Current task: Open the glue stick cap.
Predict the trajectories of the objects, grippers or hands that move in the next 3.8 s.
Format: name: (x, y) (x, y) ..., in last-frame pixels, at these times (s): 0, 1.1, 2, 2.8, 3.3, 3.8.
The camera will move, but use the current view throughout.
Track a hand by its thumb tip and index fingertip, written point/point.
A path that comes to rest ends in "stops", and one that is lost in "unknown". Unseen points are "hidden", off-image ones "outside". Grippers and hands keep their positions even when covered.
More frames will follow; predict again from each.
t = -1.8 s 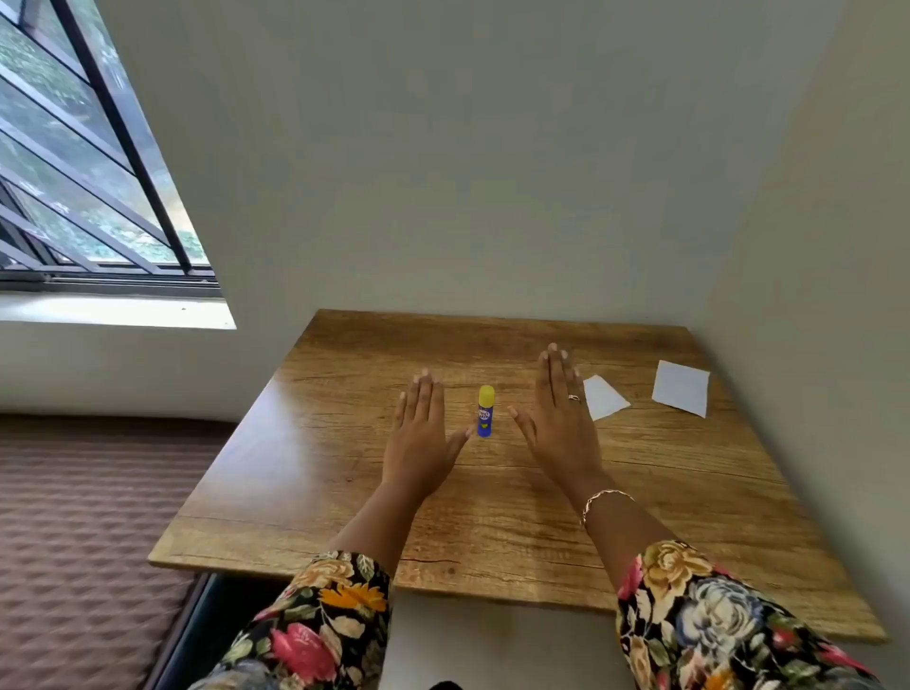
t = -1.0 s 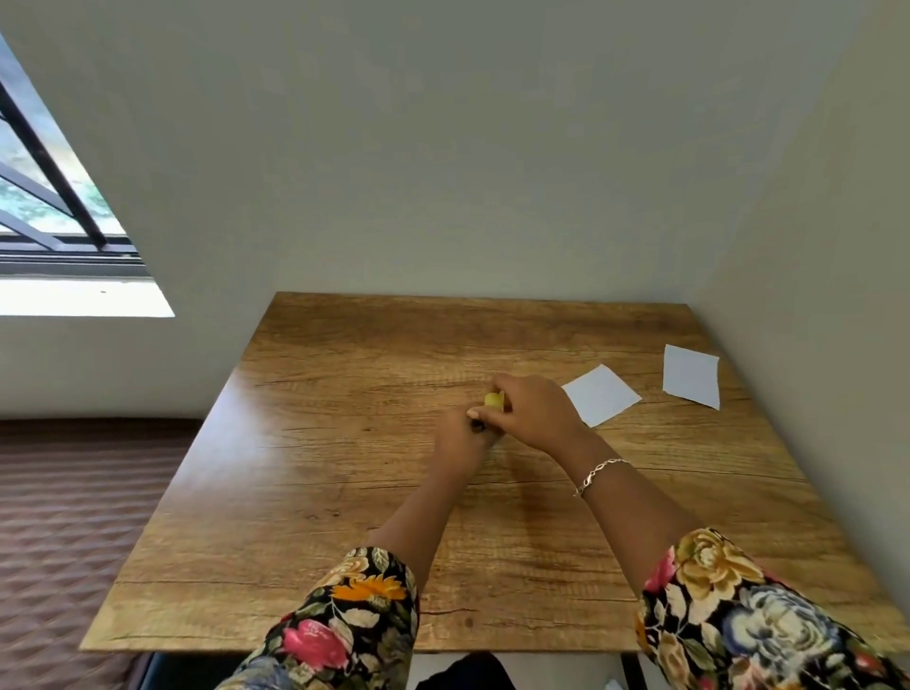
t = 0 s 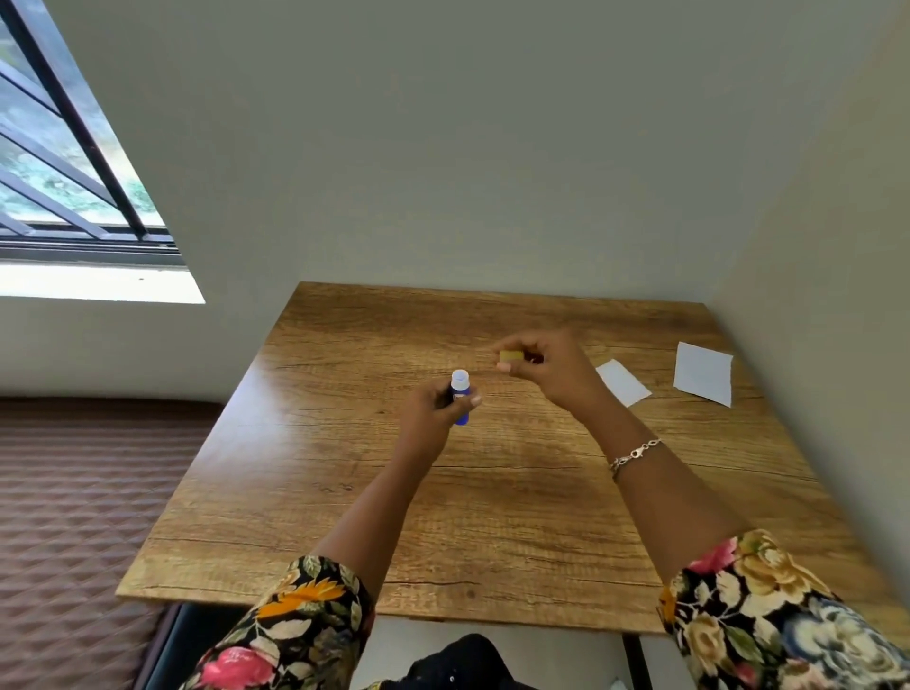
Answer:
blue glue stick: (461, 397) (446, 393) (488, 363) (515, 366) (514, 371) (507, 368)
yellow glue stick cap: (510, 357) (488, 427) (494, 433) stops
left hand: (476, 398)/(477, 393) (464, 390)/(459, 380) (505, 361)/(499, 355) (530, 368)/(530, 358) (530, 373)/(528, 357) (523, 366)/(525, 355)
right hand: (497, 365)/(491, 347) (487, 436)/(476, 418) (486, 403)/(494, 380) (506, 399)/(501, 383) (523, 381)/(506, 373) (516, 386)/(496, 373)

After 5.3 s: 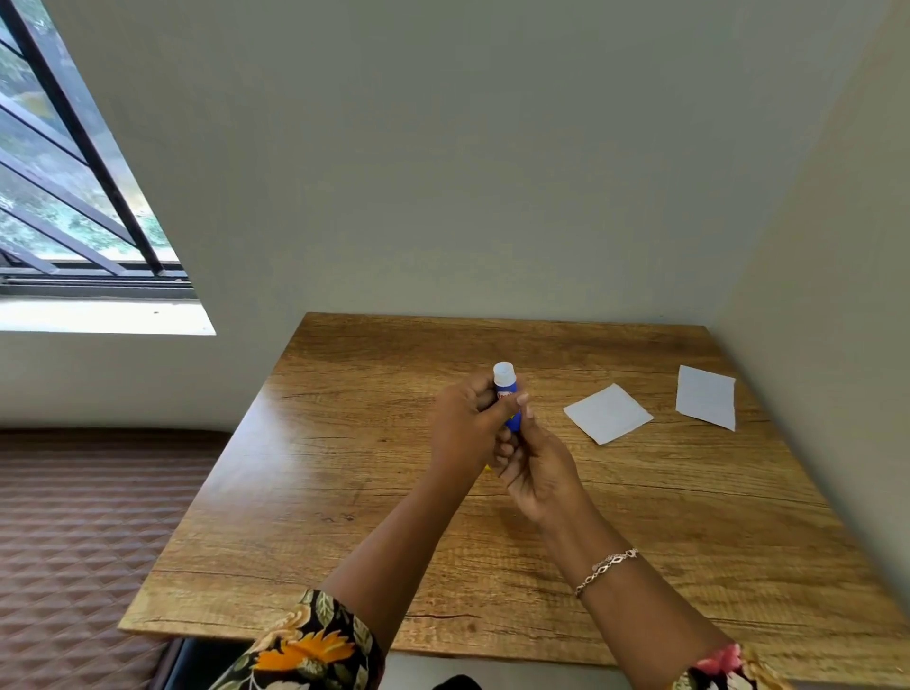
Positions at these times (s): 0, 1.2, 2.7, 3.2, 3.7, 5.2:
blue glue stick: (508, 396) (515, 396) (518, 398) (502, 395) (496, 394) (487, 387)
left hand: (521, 392)/(520, 389) (531, 392)/(529, 389) (535, 394)/(532, 390) (521, 391)/(516, 389) (516, 391)/(513, 388) (499, 384)/(506, 388)
right hand: (519, 402)/(494, 408) (526, 406)/(498, 405) (524, 409)/(502, 406) (510, 415)/(493, 403) (512, 409)/(487, 396) (486, 401)/(475, 378)

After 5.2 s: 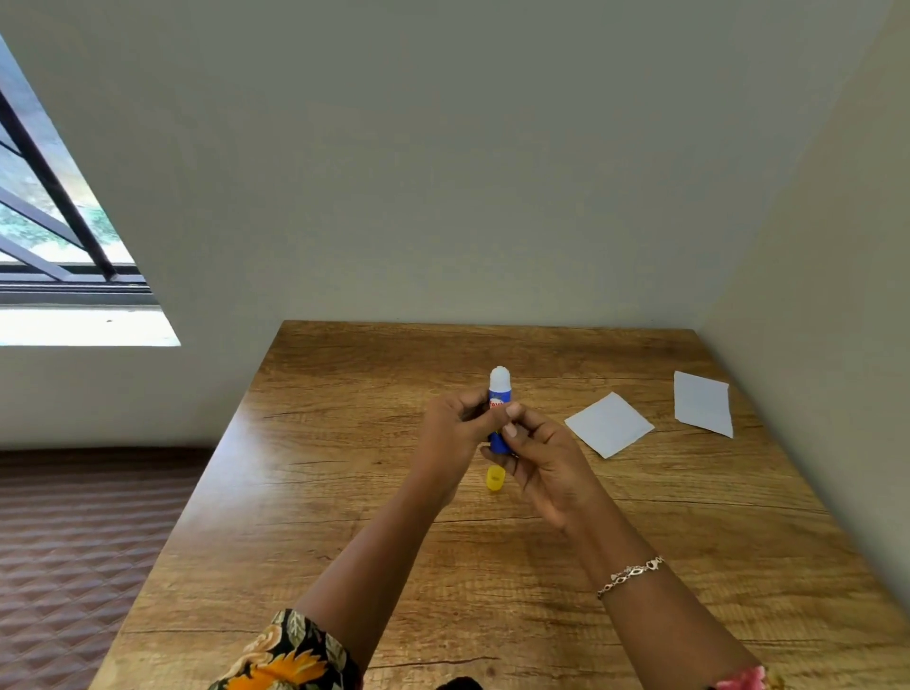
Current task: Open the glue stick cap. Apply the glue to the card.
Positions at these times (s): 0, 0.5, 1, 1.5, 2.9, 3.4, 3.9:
blue glue stick: (499, 410) (551, 414) (674, 432) (757, 397) (726, 370) (725, 357) (737, 371)
white card with a printed side: (702, 403) (702, 403) (702, 403) (702, 403) (705, 398) (704, 396) (699, 375)
left hand: (513, 407)/(521, 410) (476, 365)/(497, 384) (559, 411)/(567, 417) (645, 416)/(646, 409) (707, 448)/(692, 419) (709, 443)/(692, 418) (696, 364)/(714, 379)
right hand: (499, 424)/(484, 399) (536, 409)/(530, 406) (647, 430)/(653, 416) (732, 416)/(731, 396) (726, 385)/(724, 371) (720, 373)/(725, 355) (707, 375)/(715, 362)

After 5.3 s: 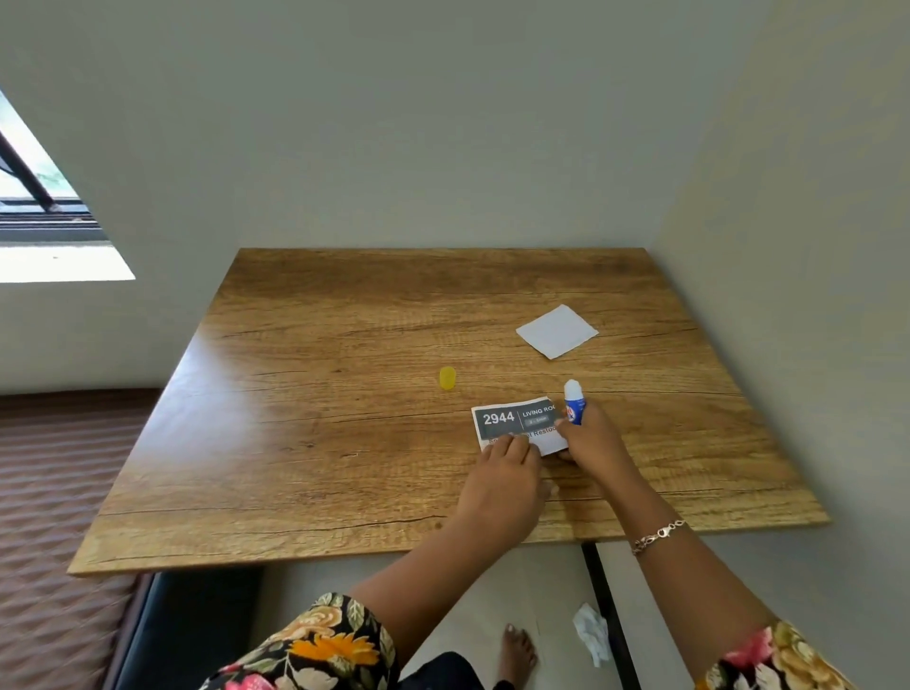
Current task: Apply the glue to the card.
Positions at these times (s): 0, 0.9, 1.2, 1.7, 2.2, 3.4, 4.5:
blue glue stick: (574, 405) (513, 382) (499, 387) (492, 389) (529, 390) (560, 383) (555, 384)
left hand: (550, 480)/(533, 444) (571, 495)/(533, 435) (567, 494)/(534, 435) (567, 494)/(535, 436) (572, 495)/(535, 438) (526, 436)/(525, 420) (524, 459)/(531, 417)
right hand: (556, 416)/(560, 410) (507, 393)/(508, 379) (496, 396)/(489, 383) (491, 396)/(483, 386) (529, 400)/(522, 388) (560, 390)/(551, 379) (557, 389)/(547, 380)

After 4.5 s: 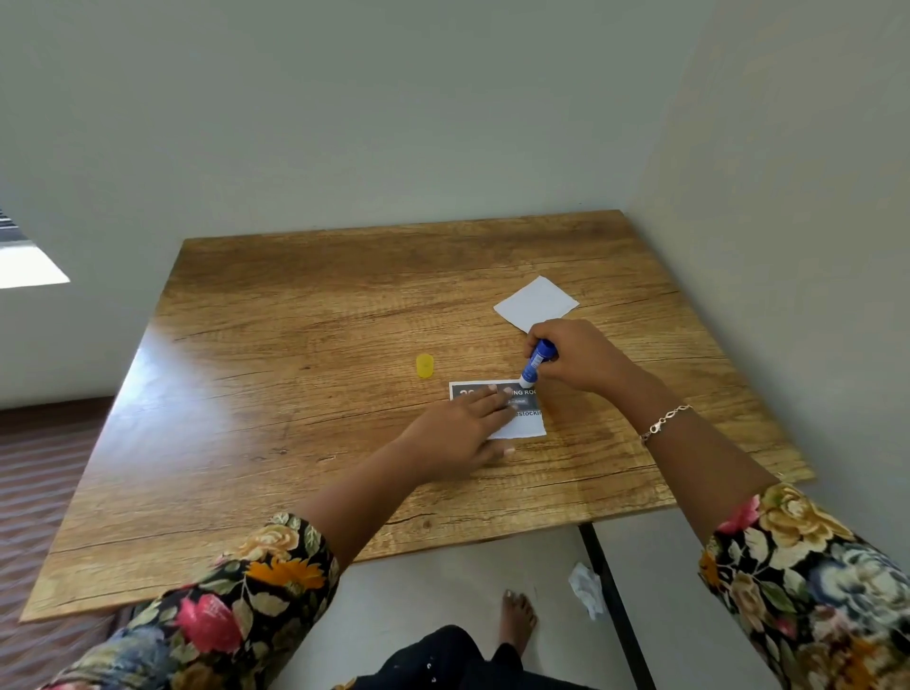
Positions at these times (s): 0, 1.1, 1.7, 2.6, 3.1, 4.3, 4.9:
blue glue stick: (537, 363) (553, 397) (576, 398) (578, 396) (556, 382) (514, 369) (523, 398)
white card with a printed side: (496, 410) (496, 410) (506, 408) (499, 412) (478, 428) (488, 427) (491, 428)
left hand: (511, 444)/(515, 399) (485, 434)/(513, 401) (496, 409)/(503, 398) (509, 418)/(478, 370) (478, 413)/(439, 432) (496, 446)/(493, 398) (475, 433)/(494, 400)
right hand: (540, 368)/(529, 359) (549, 407)/(543, 393) (570, 406)/(566, 394) (576, 399)/(578, 389) (552, 385)/(557, 375) (516, 375)/(507, 361) (526, 403)/(514, 394)

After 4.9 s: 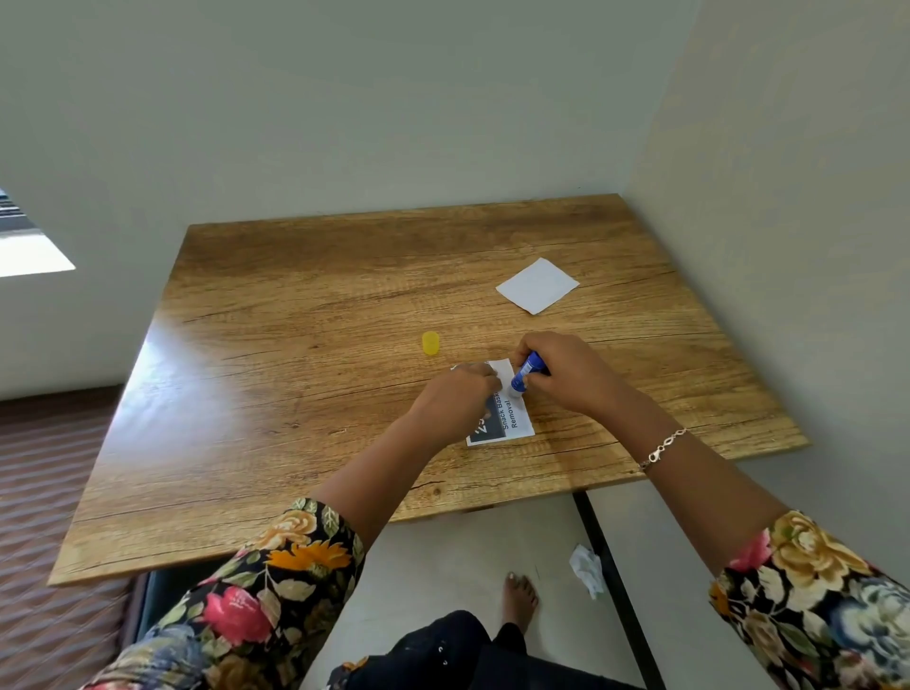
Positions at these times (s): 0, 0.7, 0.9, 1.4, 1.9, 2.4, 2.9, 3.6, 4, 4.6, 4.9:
blue glue stick: (528, 371) (543, 408) (540, 410) (513, 414) (489, 421) (503, 433) (536, 414) (568, 360) (576, 336) stops
left hand: (481, 407)/(499, 376) (485, 406)/(497, 377) (485, 407)/(497, 377) (487, 405)/(496, 384) (481, 393)/(489, 381) (486, 406)/(496, 379) (486, 408)/(496, 373) (475, 402)/(487, 385) (469, 402)/(485, 392) (475, 401)/(491, 382) (473, 402)/(492, 384)
right hand: (531, 376)/(518, 368) (541, 409)/(532, 401) (539, 411)/(529, 401) (516, 414)/(501, 405) (490, 422)/(477, 413) (505, 432)/(496, 413) (532, 432)/(525, 408) (561, 374)/(564, 348) (570, 352)/(575, 326) (573, 355)/(580, 326) (595, 351)/(586, 322)

